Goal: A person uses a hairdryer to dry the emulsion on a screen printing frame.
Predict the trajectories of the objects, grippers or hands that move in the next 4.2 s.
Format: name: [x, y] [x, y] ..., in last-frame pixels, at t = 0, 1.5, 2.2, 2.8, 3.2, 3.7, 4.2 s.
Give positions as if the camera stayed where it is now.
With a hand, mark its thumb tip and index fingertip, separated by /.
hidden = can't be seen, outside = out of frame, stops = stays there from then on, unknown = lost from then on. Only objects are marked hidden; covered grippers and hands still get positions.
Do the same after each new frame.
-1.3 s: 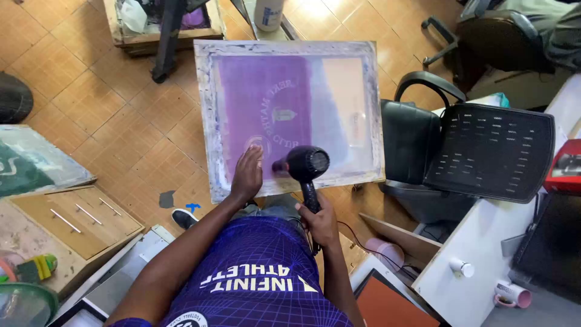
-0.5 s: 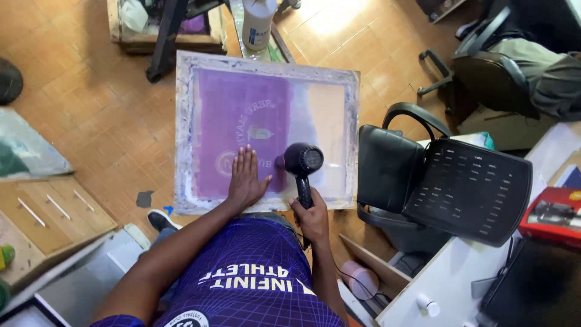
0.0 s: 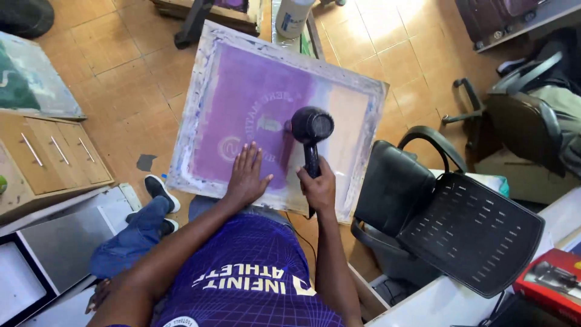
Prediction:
black hairdryer: [310, 131] [253, 146] [304, 160] [318, 121] [316, 118] [311, 92] [318, 93]
left hand: [272, 177]/[260, 151] [227, 165]/[207, 143] [252, 157]/[239, 134] [266, 182]/[254, 155] [266, 183]/[255, 156] [258, 186]/[249, 156] [262, 185]/[253, 155]
right hand: [297, 169]/[303, 167] [249, 186]/[255, 179] [292, 199]/[298, 193] [303, 159]/[309, 161] [300, 157]/[306, 157] [297, 132]/[304, 134] [302, 131]/[309, 134]

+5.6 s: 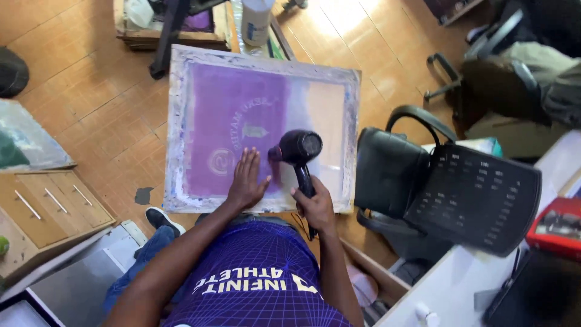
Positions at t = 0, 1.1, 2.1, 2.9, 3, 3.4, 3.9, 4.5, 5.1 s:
black hairdryer: [299, 152] [376, 219] [321, 211] [381, 194] [381, 186] [382, 164] [380, 136] [384, 93] [384, 66]
left hand: [271, 177]/[258, 154] [295, 219]/[302, 204] [264, 210]/[264, 181] [311, 198]/[314, 172] [320, 198]/[321, 171] [322, 199]/[318, 167] [311, 190]/[298, 161] [295, 179]/[279, 154] [290, 179]/[274, 157]
right hand: [292, 192]/[296, 188] [350, 245]/[355, 247] [307, 243]/[310, 245] [359, 221]/[364, 223] [361, 212]/[366, 215] [365, 194]/[369, 193] [366, 169]/[370, 164] [368, 126]/[373, 128] [366, 100]/[372, 100]

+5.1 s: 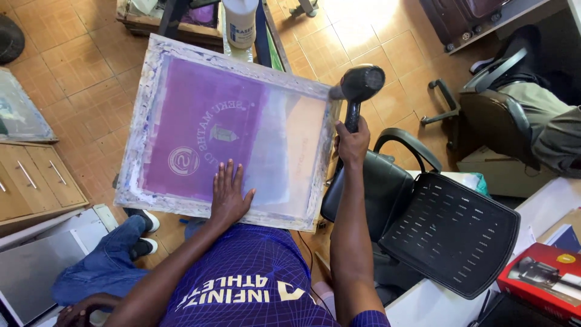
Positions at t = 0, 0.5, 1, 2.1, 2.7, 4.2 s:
black hairdryer: [360, 90] [355, 90] [346, 84] [296, 79] [295, 81] [338, 89]
left hand: [254, 191]/[240, 166] [253, 191]/[239, 167] [251, 192]/[240, 167] [247, 196]/[237, 171] [246, 196]/[236, 172] [235, 162]/[217, 140]
right hand: [339, 122]/[344, 122] [337, 124]/[343, 123] [330, 122]/[335, 122] [290, 121]/[297, 117] [284, 122]/[291, 120] [320, 124]/[327, 121]

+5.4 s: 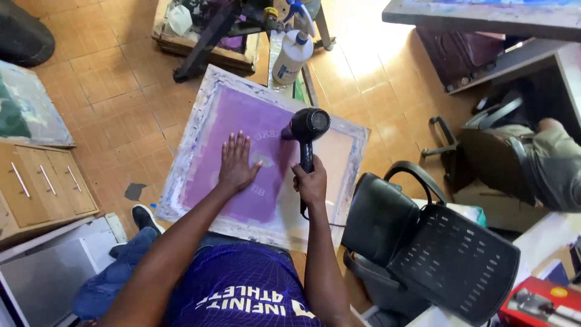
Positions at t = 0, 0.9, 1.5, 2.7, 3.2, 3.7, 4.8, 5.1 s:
black hairdryer: [308, 129] [289, 159] [265, 215] [188, 206] [219, 227] [270, 248] [296, 247] [329, 258]
left hand: [261, 163]/[248, 138] [205, 181]/[200, 159] [201, 189]/[204, 167] [140, 200]/[152, 198] [173, 211]/[178, 208] [237, 227]/[241, 219] [249, 253]/[237, 231] [276, 252]/[276, 231]
right hand: [293, 165]/[300, 165] [270, 192]/[277, 191] [240, 247]/[249, 251] [190, 244]/[196, 225] [218, 266]/[225, 250] [255, 285]/[264, 282] [285, 286]/[291, 279] [311, 293]/[316, 292]

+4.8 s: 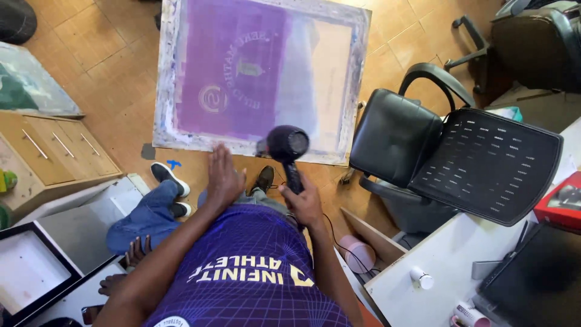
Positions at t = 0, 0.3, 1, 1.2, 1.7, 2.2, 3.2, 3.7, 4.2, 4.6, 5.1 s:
black hairdryer: [286, 149] [324, 157] [352, 161] [356, 162] [342, 160] [365, 168] [353, 152] [347, 136] [369, 124] [378, 114] [388, 71]
left hand: [245, 170]/[228, 148] [273, 166]/[268, 142] [284, 162]/[281, 139] [288, 163]/[285, 140] [299, 161]/[299, 140] [303, 162]/[301, 141] [301, 141]/[303, 132] [276, 128]/[279, 111] [287, 138]/[300, 114] [316, 129]/[326, 108] [336, 109]/[343, 85]
right hand: [279, 188]/[285, 182] [310, 194]/[315, 193] [334, 194]/[339, 194] [335, 194]/[340, 196] [324, 196]/[330, 190] [343, 200]/[348, 200] [332, 184]/[337, 187] [325, 169]/[330, 170] [337, 150]/[341, 154] [350, 141]/[354, 143] [364, 104]/[368, 105]

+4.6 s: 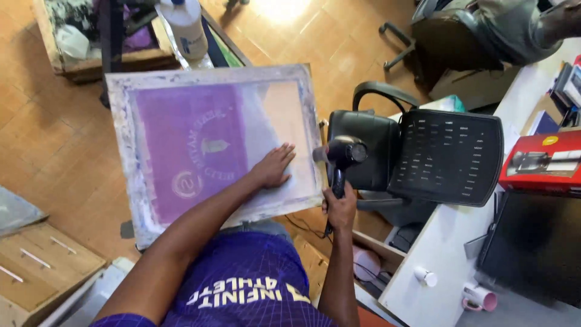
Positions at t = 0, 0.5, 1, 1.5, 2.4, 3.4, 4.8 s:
black hairdryer: [343, 157] [340, 119] [335, 95] [332, 65] [301, 49] [212, 51] [105, 59]
left hand: [290, 177]/[294, 154] [303, 153]/[303, 130] [295, 145]/[294, 125] [268, 143]/[259, 124] [228, 162]/[194, 156] [202, 200]/[185, 181] [152, 195]/[140, 184]
right hand: [325, 188]/[330, 189] [328, 153]/[332, 152] [325, 128]/[329, 125] [324, 100]/[327, 100] [296, 90]/[301, 87] [216, 97]/[224, 96] [124, 109]/[134, 106]

